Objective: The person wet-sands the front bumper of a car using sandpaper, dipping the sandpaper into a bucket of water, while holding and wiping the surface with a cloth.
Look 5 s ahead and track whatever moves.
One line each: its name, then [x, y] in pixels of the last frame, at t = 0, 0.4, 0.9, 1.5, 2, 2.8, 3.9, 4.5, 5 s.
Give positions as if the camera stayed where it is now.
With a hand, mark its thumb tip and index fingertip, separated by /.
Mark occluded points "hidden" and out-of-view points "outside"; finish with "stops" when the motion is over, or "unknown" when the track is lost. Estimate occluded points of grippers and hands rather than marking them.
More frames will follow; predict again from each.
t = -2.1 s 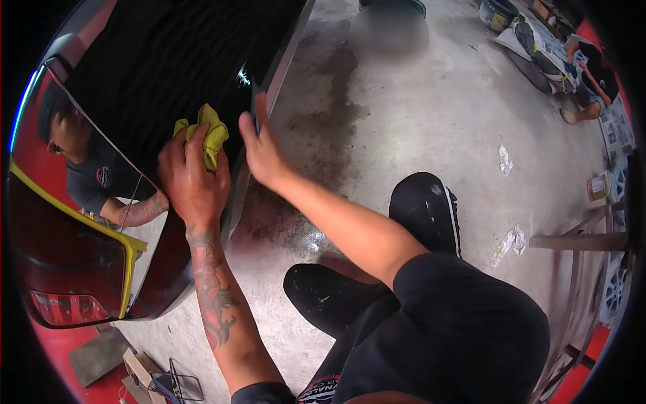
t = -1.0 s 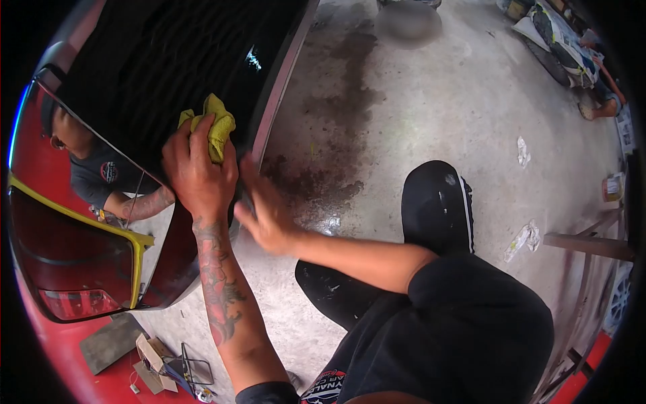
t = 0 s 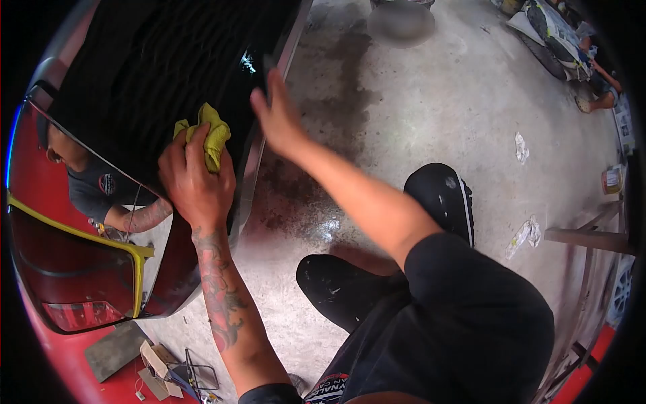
yellow cloth: [206, 134] [207, 134] [211, 133] [208, 131] [246, 68] [242, 67] [232, 79] [189, 215] [190, 218]
grey sandpaper sheet: [268, 77] [254, 98] [260, 86] outside [283, 24] outside [274, 21] [241, 90] [239, 127]
left hand: [217, 149]/[205, 122] [217, 150]/[206, 123] [217, 148]/[208, 122] [216, 149]/[206, 122] [256, 84]/[247, 61] [255, 80]/[240, 61] [243, 106]/[246, 69] [200, 233]/[203, 208] [208, 232]/[204, 214]
right hand: [252, 95]/[273, 71] [243, 129]/[262, 91] [246, 116]/[268, 78] [288, 3]/outside [274, 43]/[288, 21] outside [275, 48]/[267, 21] [224, 126]/[237, 82] [223, 151]/[241, 115]

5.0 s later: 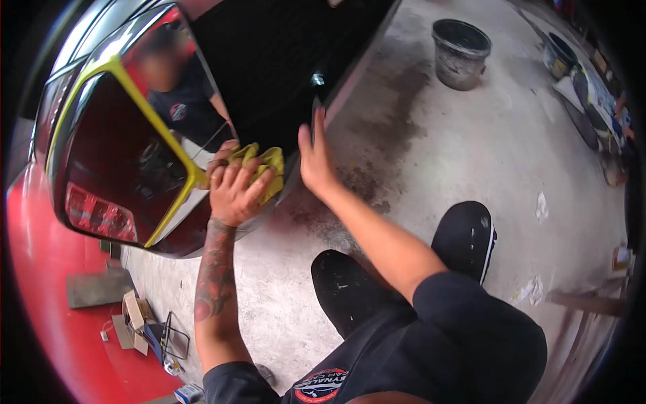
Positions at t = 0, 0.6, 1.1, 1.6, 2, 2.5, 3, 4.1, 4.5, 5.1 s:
yellow cloth: [257, 169] [258, 169] [260, 170] [258, 169] [260, 169] [261, 169] [261, 170] [261, 169] [266, 168] [304, 121]
grey sandpaper sheet: [316, 117] [291, 146] [309, 121] [311, 114] [306, 130] [322, 107] [335, 83] [346, 67] [366, 36] [389, 5]
left hand: [265, 186]/[272, 168] [269, 184]/[271, 169] [268, 188]/[271, 169] [268, 188]/[270, 169] [270, 187]/[271, 168] [272, 189]/[271, 168] [273, 192]/[268, 168] [272, 189]/[269, 167] [279, 188]/[270, 164] [314, 138]/[309, 114]
right hand: [300, 130]/[319, 110] [280, 175]/[296, 138] [294, 145]/[314, 114] [300, 138]/[315, 108] [297, 153]/[311, 123] [306, 125]/[326, 101] [321, 94]/[343, 74] [333, 73]/[353, 61] [358, 35]/[369, 33] [386, 1]/[390, 5]

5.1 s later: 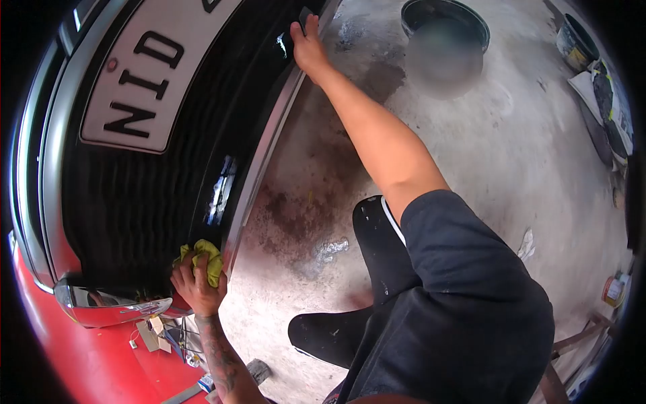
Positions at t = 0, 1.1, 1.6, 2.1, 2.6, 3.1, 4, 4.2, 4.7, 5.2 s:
yellow cloth: [203, 260] [200, 254] [197, 242] [235, 148] [292, 40] stops
grey sandpaper sheet: [305, 21] [308, 22] [305, 25] outside [311, 16] outside stops
left hand: [217, 269]/[204, 254] [217, 264]/[196, 250] [213, 262]/[185, 240] [257, 158]/[234, 144] [308, 52]/[295, 35] stops
right hand: [292, 23]/[311, 15] [297, 23]/[315, 19] [292, 34]/[312, 24] outside [306, 35]/[316, 9] outside outside outside stops

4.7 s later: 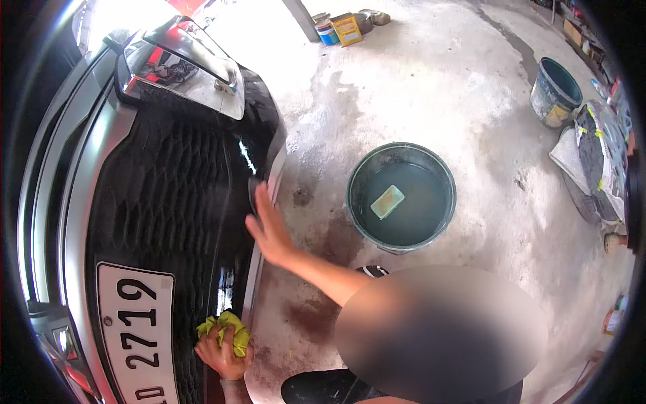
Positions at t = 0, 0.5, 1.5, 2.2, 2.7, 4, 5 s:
yellow cloth: [226, 330] [227, 331] [229, 329] [229, 329] [229, 329] [224, 329] outside
grey sandpaper sheet: [255, 195] [256, 193] [262, 181] [265, 176] [270, 162] [243, 258] outside
left hand: [246, 341]/[229, 327] [248, 342]/[229, 328] [249, 339]/[230, 326] [247, 337]/[231, 324] [246, 338]/[230, 325] [244, 337]/[229, 323] outside
right hand: [246, 219]/[262, 187] [247, 214]/[260, 184] [248, 198]/[267, 172] [250, 194]/[269, 169] [254, 174]/[272, 154] [241, 292]/[244, 254] outside/[225, 400]

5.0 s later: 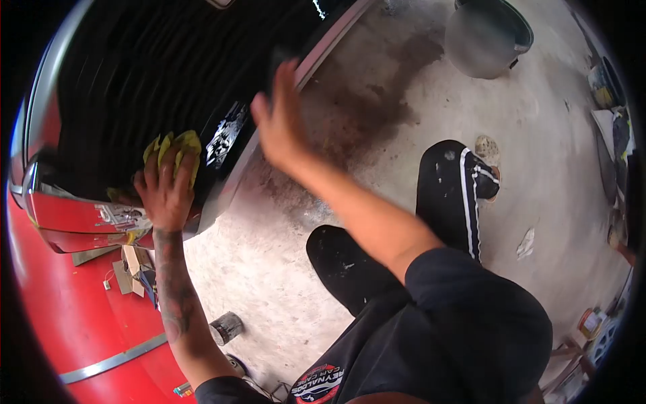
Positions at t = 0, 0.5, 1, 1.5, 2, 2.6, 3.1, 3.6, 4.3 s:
grey sandpaper sheet: [280, 73] [229, 153] [246, 124] [238, 141] [230, 149] [264, 92] [223, 158] [215, 184] [261, 99]
left hand: [179, 172]/[188, 149] [183, 177]/[188, 153] [186, 170]/[189, 149] [186, 170]/[188, 150] [190, 169]/[190, 150] [192, 168]/[191, 148] [193, 167]/[190, 145] stops
right hand: [252, 102]/[284, 65] [213, 183]/[236, 145] [226, 149]/[255, 113] [224, 167]/[248, 129] [221, 174]/[239, 136] [238, 116]/[271, 84] [211, 187]/[233, 150] [209, 211]/[220, 173] [237, 126]/[269, 88]

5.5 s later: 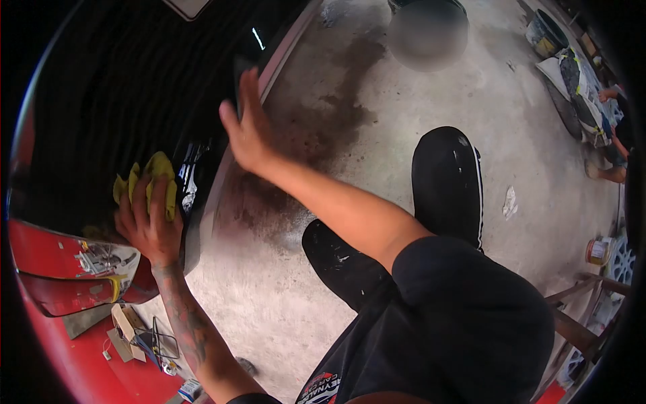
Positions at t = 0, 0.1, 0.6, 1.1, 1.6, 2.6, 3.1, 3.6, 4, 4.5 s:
yellow cloth: [150, 182] [149, 182] [147, 183] [149, 177] [145, 204] [145, 180] [144, 182] [144, 184] [146, 182] [150, 176]
grey sandpaper sheet: [241, 82] [242, 78] outside outside outside [192, 246] [279, 178] [286, 191] [263, 176] [224, 196]
left hand: [166, 199]/[161, 174] [165, 199]/[158, 176] [165, 193]/[153, 176] [172, 188]/[143, 163] [170, 210]/[145, 198] [163, 199]/[157, 171] [162, 199]/[155, 173] [163, 201]/[154, 175] [166, 198]/[157, 173] [170, 194]/[161, 167]
right hand: [222, 107]/[249, 73] [224, 102]/[250, 67] outside outside outside [201, 277]/[189, 238] [285, 191]/[288, 183] [294, 169]/[295, 160] [265, 163]/[253, 150] [213, 195]/[215, 181]

